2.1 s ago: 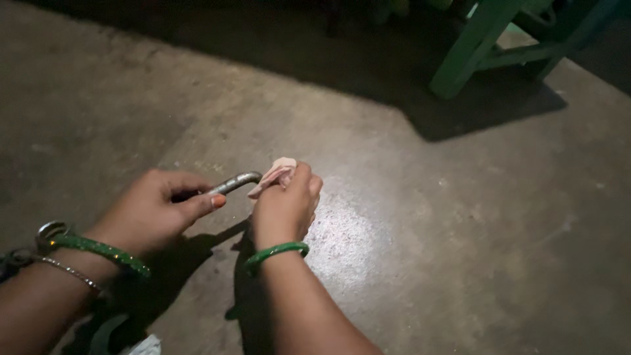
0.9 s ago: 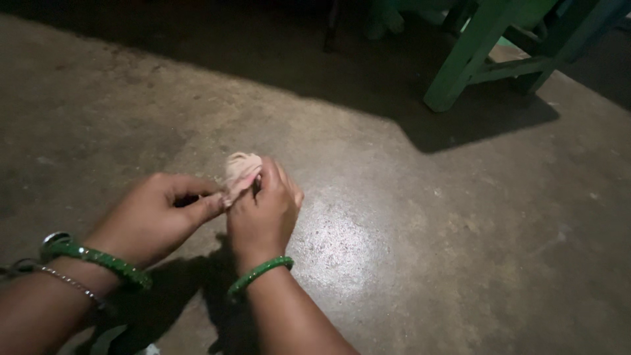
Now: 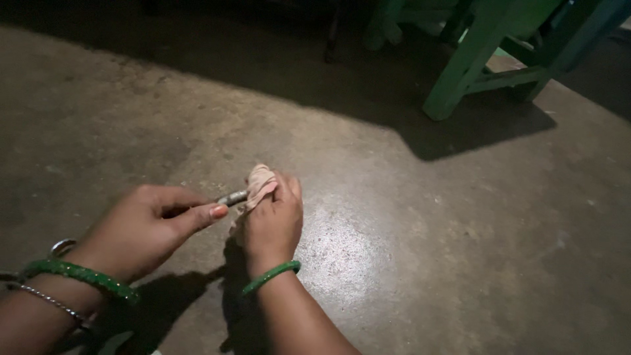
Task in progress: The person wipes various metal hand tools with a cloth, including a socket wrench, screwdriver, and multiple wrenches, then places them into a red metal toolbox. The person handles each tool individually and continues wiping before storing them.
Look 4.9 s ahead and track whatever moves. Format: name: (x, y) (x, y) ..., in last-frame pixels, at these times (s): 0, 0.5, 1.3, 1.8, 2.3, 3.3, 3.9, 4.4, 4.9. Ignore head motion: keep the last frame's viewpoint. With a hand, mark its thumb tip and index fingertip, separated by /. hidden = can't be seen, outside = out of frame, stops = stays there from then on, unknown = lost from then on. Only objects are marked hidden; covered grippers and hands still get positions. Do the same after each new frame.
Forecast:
L-shaped socket wrench: (192, 209) (190, 215) (183, 206) (42, 209) outside hidden hidden hidden hidden
pale pink cloth: (259, 187) (277, 225) (215, 197) (60, 262) outside hidden hidden hidden hidden
left hand: (219, 214)/(210, 222) (215, 219)/(206, 230) (178, 172)/(191, 198) (45, 143)/(57, 168) unknown
right hand: (259, 173)/(258, 171) (312, 193)/(292, 196) (224, 148)/(180, 159) (31, 252)/(19, 247) outside unknown

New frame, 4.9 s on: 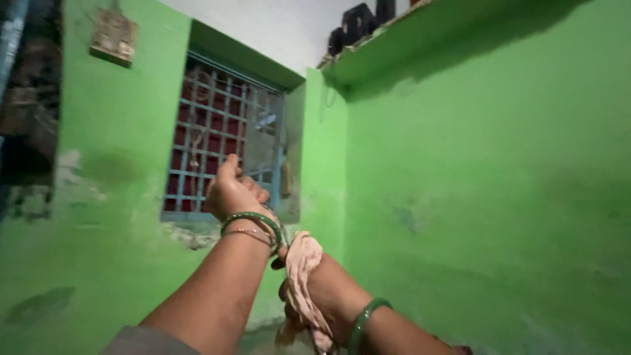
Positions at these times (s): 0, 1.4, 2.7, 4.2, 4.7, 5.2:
L-shaped socket wrench: (281, 237) (490, 319) (290, 291) (278, 303) (286, 305) (289, 298)
pale pink cloth: (304, 276) outside (335, 307) (312, 305) (332, 308) (343, 305)
left hand: (231, 155)/(235, 175) (517, 279)/(514, 296) (287, 298)/(269, 316) (277, 310)/(257, 330) (282, 312)/(265, 332) (289, 304)/(274, 325)
right hand: (281, 252)/(279, 263) outside (334, 288)/(332, 273) (313, 320)/(320, 292) (341, 292)/(338, 292) (350, 321)/(349, 297)

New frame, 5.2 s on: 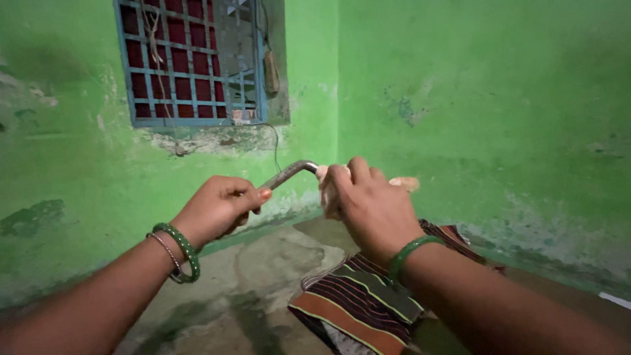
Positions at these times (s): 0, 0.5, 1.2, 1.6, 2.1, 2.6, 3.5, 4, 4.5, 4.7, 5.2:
L-shaped socket wrench: (268, 185) (346, 219) (450, 234) (444, 216) (421, 199) (499, 259) (564, 248) outside (612, 314) (624, 332) outside
pale pink cloth: (330, 187) (466, 271) (503, 218) (558, 208) (558, 247) (519, 208) outside (549, 275) outside outside outside
left hand: (268, 192)/(255, 215) (373, 224)/(355, 226) (462, 236)/(453, 251) (452, 219)/(453, 231) (435, 187)/(444, 196) (503, 197)/(497, 183) (451, 216)/(446, 219) (530, 253)/(530, 246) (505, 276)/(497, 281) (532, 298)/(523, 297) outside
right hand: (340, 204)/(337, 179) (451, 266)/(441, 259) (479, 217)/(469, 211) (550, 196)/(544, 207) (588, 231)/(568, 234) (513, 206)/(506, 212) outside (568, 278)/(574, 244) outside outside outside

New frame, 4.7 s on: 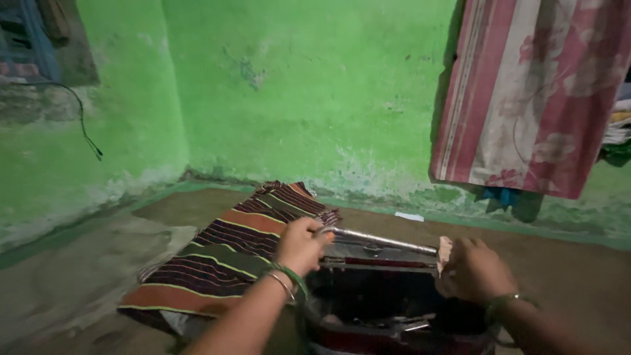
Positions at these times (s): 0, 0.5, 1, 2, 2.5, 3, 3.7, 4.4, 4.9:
L-shaped socket wrench: (386, 242) (396, 287) (396, 312) hidden hidden hidden hidden hidden hidden
pale pink cloth: (445, 258) (454, 297) (443, 314) outside outside outside outside outside hidden
left hand: (331, 235)/(326, 235) (344, 287)/(345, 281) (356, 299)/(339, 302) (472, 348)/(456, 311) outside outside outside outside outside
right hand: (443, 268)/(454, 258) (456, 305)/(462, 283) (454, 310)/(462, 314) (564, 342)/(559, 348) outside outside outside outside outside

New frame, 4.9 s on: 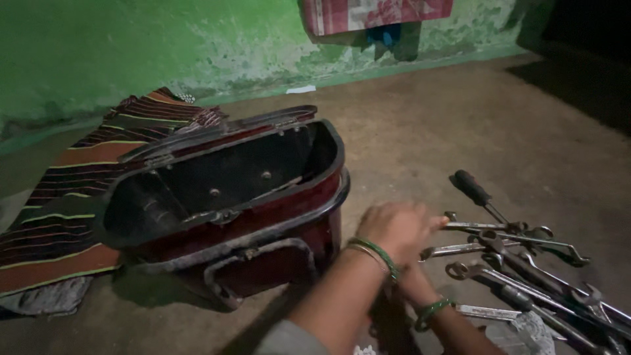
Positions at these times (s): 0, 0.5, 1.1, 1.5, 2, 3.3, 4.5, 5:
pale pink cloth: hidden hidden hidden hidden (388, 263) (409, 216) (505, 206) (434, 194)
large open-ended wrench: hidden hidden hidden hidden hidden (383, 187) (434, 241) (409, 214)
left hand: (444, 218)/(422, 220) (431, 211)/(415, 192) (421, 200)/(412, 201) (409, 195)/(414, 196) (403, 201)/(403, 193) (390, 192)/(394, 189) (418, 247)/(404, 253) (398, 220)/(399, 227)
right hand: (389, 244)/(382, 232) (379, 259)/(373, 245) (387, 240)/(380, 237) (389, 226)/(383, 225) (376, 271)/(372, 260) (413, 209)/(416, 228) (542, 191)/(507, 190) (411, 187)/(402, 198)

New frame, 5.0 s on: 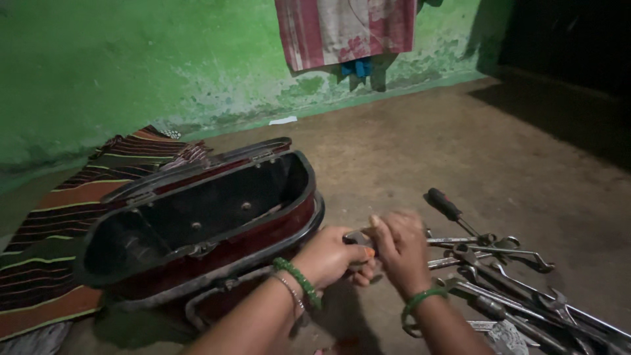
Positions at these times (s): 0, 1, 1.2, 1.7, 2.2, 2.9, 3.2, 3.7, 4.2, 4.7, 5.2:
pale pink cloth: (399, 222) (415, 234) (428, 233) (333, 220) (262, 178) (277, 180) (268, 182) (313, 170) (532, 248) (480, 224) (462, 227)
large open-ended wrench: (380, 242) (392, 255) (390, 250) (249, 218) (207, 206) (238, 231) stops
silver ring spanner: (454, 241) (454, 241) (454, 241) (454, 241) (454, 241) (454, 241) (454, 241) (454, 241) (454, 241) (445, 223) (443, 229)
left hand: (370, 248)/(371, 255) (372, 250)/(375, 264) (359, 240)/(364, 246) (190, 200)/(200, 200) (177, 217)/(167, 212) (195, 223)/(180, 210) (195, 221)/(179, 212) (182, 207)/(166, 189) (315, 220)/(312, 206) (413, 253)/(412, 240) (413, 246)/(413, 241)
right hand: (378, 218)/(373, 228) (436, 214)/(429, 235) (455, 200)/(438, 229) (332, 223)/(333, 220) (266, 179)/(256, 167) (284, 179)/(279, 164) (282, 184)/(271, 167) (325, 158)/(318, 141) (528, 225)/(522, 222) (481, 232)/(493, 211) (465, 243)/(471, 217)

